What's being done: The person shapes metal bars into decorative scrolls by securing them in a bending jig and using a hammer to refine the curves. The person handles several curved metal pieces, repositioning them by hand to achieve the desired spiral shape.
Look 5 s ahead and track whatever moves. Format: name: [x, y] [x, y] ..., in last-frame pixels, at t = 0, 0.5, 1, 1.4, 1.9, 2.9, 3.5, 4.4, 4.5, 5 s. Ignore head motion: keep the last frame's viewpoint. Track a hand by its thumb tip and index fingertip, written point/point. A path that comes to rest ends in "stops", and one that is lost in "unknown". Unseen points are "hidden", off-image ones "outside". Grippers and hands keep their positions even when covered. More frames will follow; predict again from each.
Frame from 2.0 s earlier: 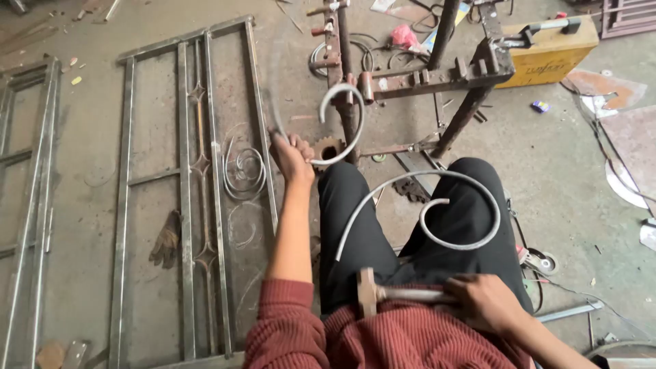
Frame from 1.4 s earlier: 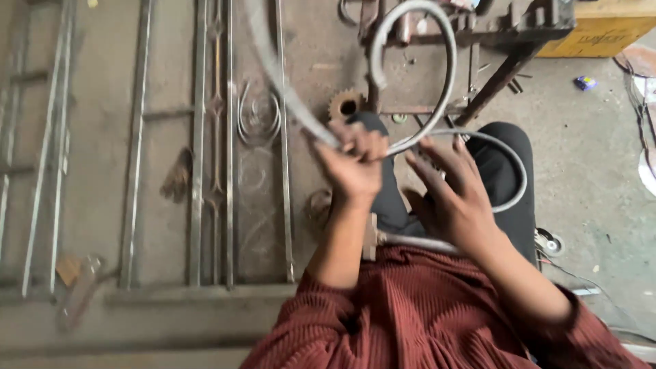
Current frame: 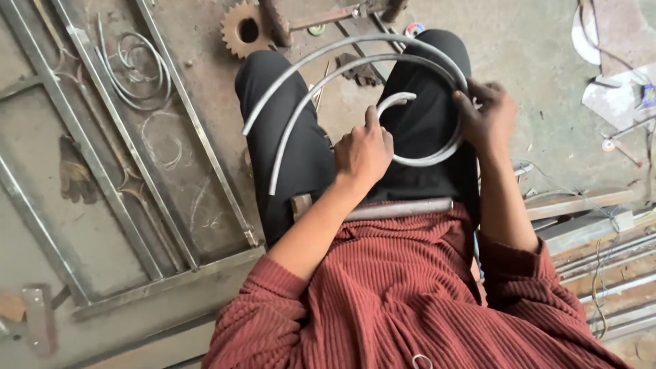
curved steel scroll bar: [443, 56] [440, 65] [444, 66] [444, 67] [441, 70] [432, 80] [440, 94] [453, 52] [441, 28] outside
curved steel scroll bar: [441, 71] [434, 73] [441, 72] [443, 67] [445, 63] [426, 51] [528, 361] stops
left hand: [383, 131]/[371, 111] [388, 139]/[369, 131] [388, 138]/[374, 135] [387, 142]/[374, 127] [394, 123]/[396, 106] [389, 136]/[394, 117] [384, 143]/[390, 122] [352, 125]/[370, 102] [336, 109]/[355, 82] [303, 56]/[283, 16]
right hand: [458, 97]/[466, 80] [452, 96]/[457, 77] [454, 99]/[459, 80] [457, 102]/[460, 85] [455, 107]/[456, 88] [451, 113]/[453, 96] [487, 94]/[462, 95] [484, 145]/[454, 110] [456, 151]/[436, 117] [319, 20]/outside

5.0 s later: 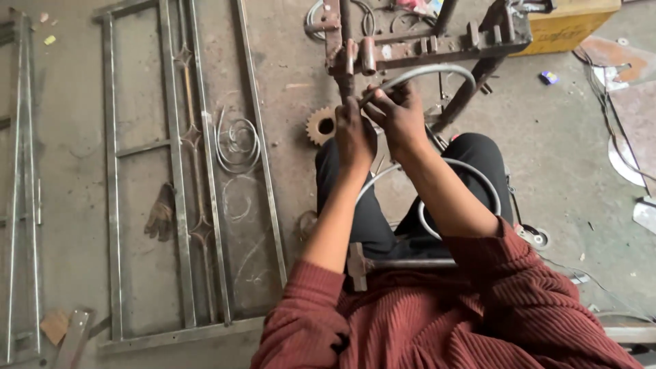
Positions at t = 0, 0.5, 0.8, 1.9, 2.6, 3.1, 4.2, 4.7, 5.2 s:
curved steel scroll bar: [395, 81] [374, 79] [368, 96] [367, 71] [363, 80] [360, 72] [348, 96] [338, 86] [358, 105]
metal-handled hammer: [400, 263] [400, 263] [400, 263] [494, 159] [519, 119] [542, 82] hidden [537, 141] [371, 274]
left hand: [362, 118]/[355, 93] [354, 107]/[354, 103] [356, 104]/[355, 101] [354, 89]/[349, 99] [353, 96]/[351, 106] [348, 98]/[356, 107] [360, 116]/[367, 120] [354, 109]/[360, 114] [358, 114]/[355, 133]
right hand: [376, 93]/[383, 80] [370, 141]/[359, 115] [411, 254]/[396, 230] [493, 191]/[487, 203] [605, 99]/[594, 116] [530, 140]/[520, 159] unknown

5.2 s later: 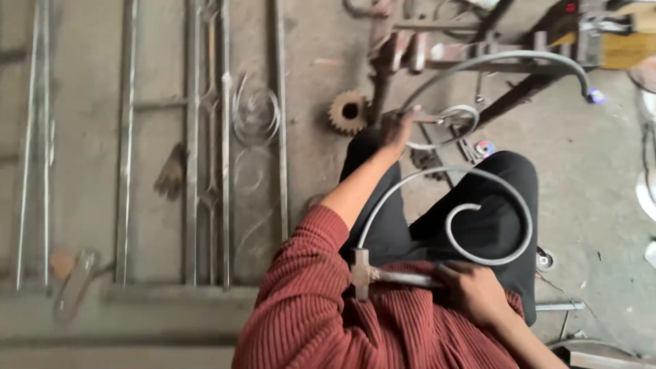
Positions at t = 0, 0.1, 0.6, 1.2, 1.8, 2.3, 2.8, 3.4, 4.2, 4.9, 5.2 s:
curved steel scroll bar: [415, 94] [407, 106] [391, 148] [381, 149] [435, 196] [536, 191] [519, 171] [518, 175] [518, 178] stops
curved steel scroll bar: [515, 193] [515, 193] [515, 193] [515, 193] [515, 193] [515, 193] [517, 178] [519, 173] [515, 179] stops
metal-handled hammer: [405, 278] [398, 281] [421, 262] stops
left hand: [415, 104]/[404, 124] [412, 111]/[405, 127] [407, 155]/[407, 160] [429, 168]/[422, 158] [284, 199]/[241, 195] [361, 175]/[358, 163] [384, 183]/[384, 172] [389, 187]/[386, 175] [460, 200]/[454, 184] [463, 200]/[470, 190] [462, 202]/[470, 193]
right hand: [437, 298]/[435, 272] [431, 293]/[422, 265] [412, 211]/[418, 190] [437, 192]/[435, 189] [446, 198]/[445, 193] [516, 190]/[527, 175] [528, 214]/[530, 197] [523, 214]/[528, 198] [524, 217]/[532, 200] [523, 224]/[534, 206] [523, 226]/[532, 210]

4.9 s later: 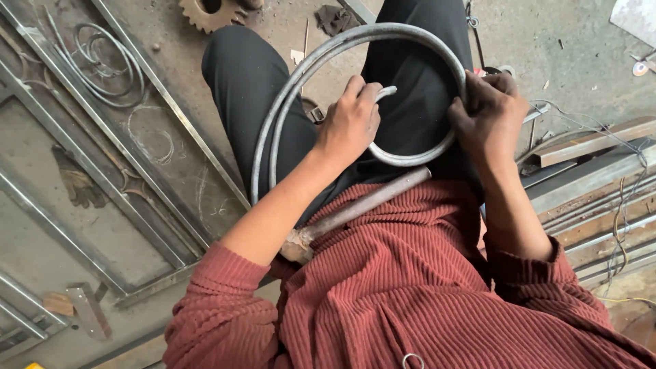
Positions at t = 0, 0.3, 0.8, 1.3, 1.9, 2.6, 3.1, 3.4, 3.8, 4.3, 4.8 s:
curved steel scroll bar: [441, 46] [440, 46] [438, 50] [438, 52] [439, 55] [438, 53] [422, 40] [408, 46] [430, 52] [434, 53] [438, 48]
curved steel scroll bar: [437, 49] [436, 51] [432, 56] [431, 57] [432, 60] [431, 59] [417, 47] [418, 48] [421, 59] [440, 94] [440, 94]
left hand: [374, 107]/[378, 88] [374, 109]/[379, 93] [370, 118]/[363, 91] [365, 117]/[368, 101] [365, 108]/[364, 97] [372, 124]/[377, 97] [229, 93]/[226, 67] [238, 142]/[227, 125] [259, 154]/[247, 132] [253, 152]/[247, 131] [248, 153]/[239, 133]
right hand: [458, 102]/[468, 71] [459, 105]/[467, 76] [455, 106]/[463, 80] [455, 111]/[460, 80] [456, 109]/[465, 85] [457, 112]/[458, 78] [464, 112]/[460, 88] [461, 108]/[462, 96] [452, 107]/[456, 75] [475, 84]/[455, 79] [460, 92]/[463, 68]

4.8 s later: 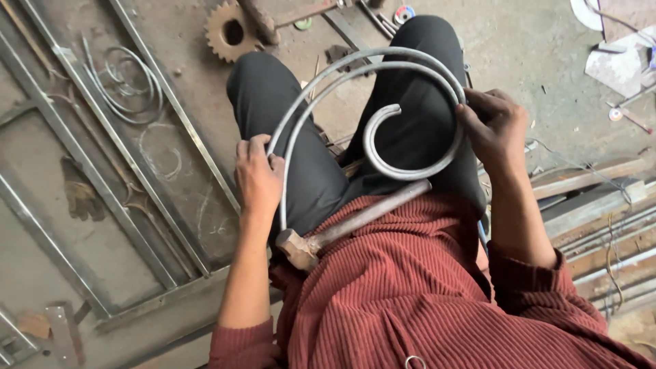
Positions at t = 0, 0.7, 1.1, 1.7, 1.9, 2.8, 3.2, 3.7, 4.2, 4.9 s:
curved steel scroll bar: [443, 69] [374, 56] [323, 79] outside outside outside outside outside outside [373, 28]
metal-handled hammer: [356, 220] [356, 220] [356, 220] [356, 220] [356, 220] [398, 137] outside outside [355, 91] [369, 245]
left hand: [270, 155]/[264, 137] [174, 229]/[171, 190] [74, 176]/[98, 143] [102, 80]/[131, 97] [106, 56]/[132, 73] [121, 23]/[140, 26] [134, 22]/[148, 24] [79, 0]/outside [73, 10]/[109, 19] [116, 135]/[150, 157]
right hand: [461, 107]/[462, 88] [411, 65]/[394, 39] [367, 35]/[352, 50] [260, 24]/outside [308, 97]/[298, 59] [417, 169]/[413, 145] outside/[363, 9] [437, 14]/[451, 38] [353, 149]/[368, 147] [411, 168]/[375, 167]

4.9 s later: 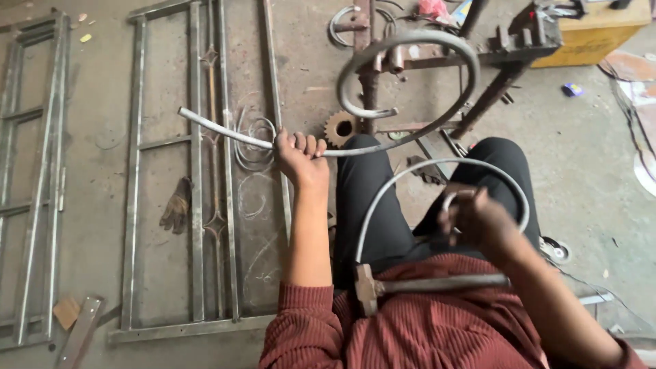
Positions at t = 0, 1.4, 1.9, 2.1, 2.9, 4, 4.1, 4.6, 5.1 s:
curved steel scroll bar: [464, 97] [500, 167] [503, 172] [502, 172] [501, 173] [494, 172] [497, 172] stops
curved steel scroll bar: [511, 181] [495, 173] [500, 173] [499, 172] [498, 173] [491, 172] [494, 172] [498, 175] [497, 177]
left hand: [280, 126]/[290, 147] [366, 184]/[386, 177] [367, 183]/[388, 177] [368, 184]/[387, 179] [452, 203]/[447, 195] [444, 201]/[445, 193] [446, 200]/[447, 195] [450, 197]/[453, 195] [449, 160]/[450, 160]
right hand: [480, 193]/[447, 197] [510, 194]/[512, 183] [509, 196]/[513, 186] [509, 198]/[512, 185] [512, 199]/[514, 189] [513, 207]/[514, 193] [514, 205]/[514, 192] stops

